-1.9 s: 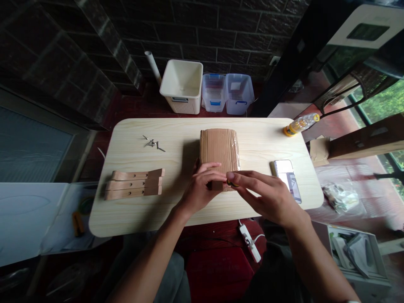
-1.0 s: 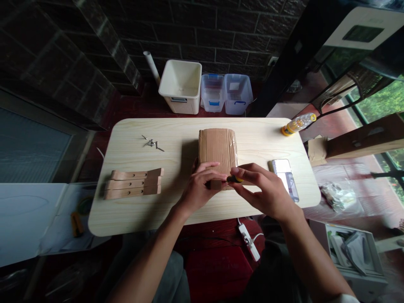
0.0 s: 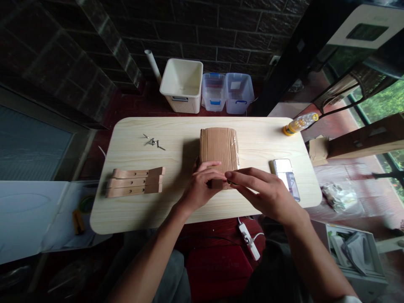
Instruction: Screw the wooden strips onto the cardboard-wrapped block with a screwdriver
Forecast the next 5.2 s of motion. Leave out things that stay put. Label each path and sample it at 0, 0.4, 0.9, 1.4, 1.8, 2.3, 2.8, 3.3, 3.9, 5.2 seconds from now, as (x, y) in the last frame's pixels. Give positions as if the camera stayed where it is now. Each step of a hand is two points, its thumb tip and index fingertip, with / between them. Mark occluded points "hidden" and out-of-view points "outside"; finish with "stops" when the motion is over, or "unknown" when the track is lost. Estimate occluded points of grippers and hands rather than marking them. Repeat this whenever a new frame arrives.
yellow and black screwdriver: (230, 181) (234, 181) (234, 181) (234, 180) (235, 179) (235, 182) (237, 182) (235, 180) (238, 183) (234, 182)
right hand: (240, 189)/(226, 175) (239, 188)/(228, 174) (242, 189)/(227, 173) (240, 188)/(227, 172) (238, 187)/(227, 171) (240, 192)/(227, 176) (237, 191)/(232, 177) (247, 192)/(229, 179) (242, 192)/(233, 180) (243, 193)/(227, 181)

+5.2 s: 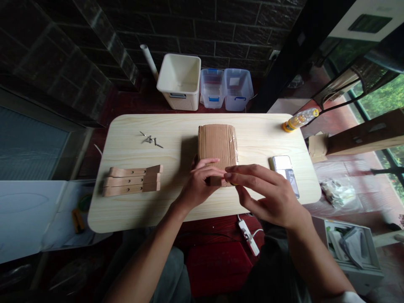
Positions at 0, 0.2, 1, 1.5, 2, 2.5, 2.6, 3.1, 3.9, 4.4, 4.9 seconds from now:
right hand: (241, 191)/(224, 178) (241, 189)/(225, 176) (236, 192)/(224, 177) (237, 187)/(225, 174) (233, 191)/(219, 178) (235, 189)/(225, 178) (234, 189)/(226, 178) (240, 191)/(227, 178) (240, 191)/(230, 177) (240, 191)/(234, 182) (240, 189)/(230, 180)

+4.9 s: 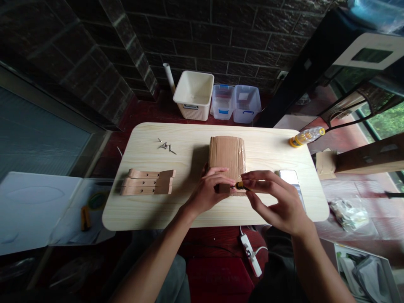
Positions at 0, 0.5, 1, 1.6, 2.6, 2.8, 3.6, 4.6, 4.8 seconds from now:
right hand: (251, 196)/(244, 187) (252, 198)/(243, 188) (252, 198)/(244, 187) (253, 197)/(247, 188) (250, 199)/(239, 189) (252, 197)/(235, 181) (245, 200)/(237, 184) (253, 194)/(241, 188) (254, 192)/(239, 183)

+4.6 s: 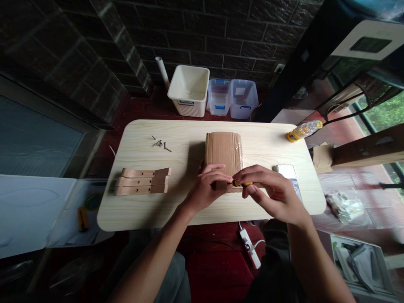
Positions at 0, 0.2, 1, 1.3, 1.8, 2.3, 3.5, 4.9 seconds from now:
yellow and black screwdriver: (242, 183) (241, 182) (240, 179) (239, 179) (244, 184) (248, 174) (246, 150) (243, 153)
left hand: (230, 187)/(231, 184) (230, 186)/(232, 182) (230, 186)/(231, 183) (230, 186)/(231, 182) (231, 188)/(232, 184) (234, 182)/(234, 177) (233, 161)/(234, 156) (230, 166)/(232, 160)
right hand: (249, 191)/(237, 185) (249, 190)/(234, 180) (248, 188)/(233, 179) (248, 190)/(234, 179) (253, 197)/(238, 184) (256, 184)/(239, 173) (249, 153)/(239, 147) (245, 161)/(243, 148)

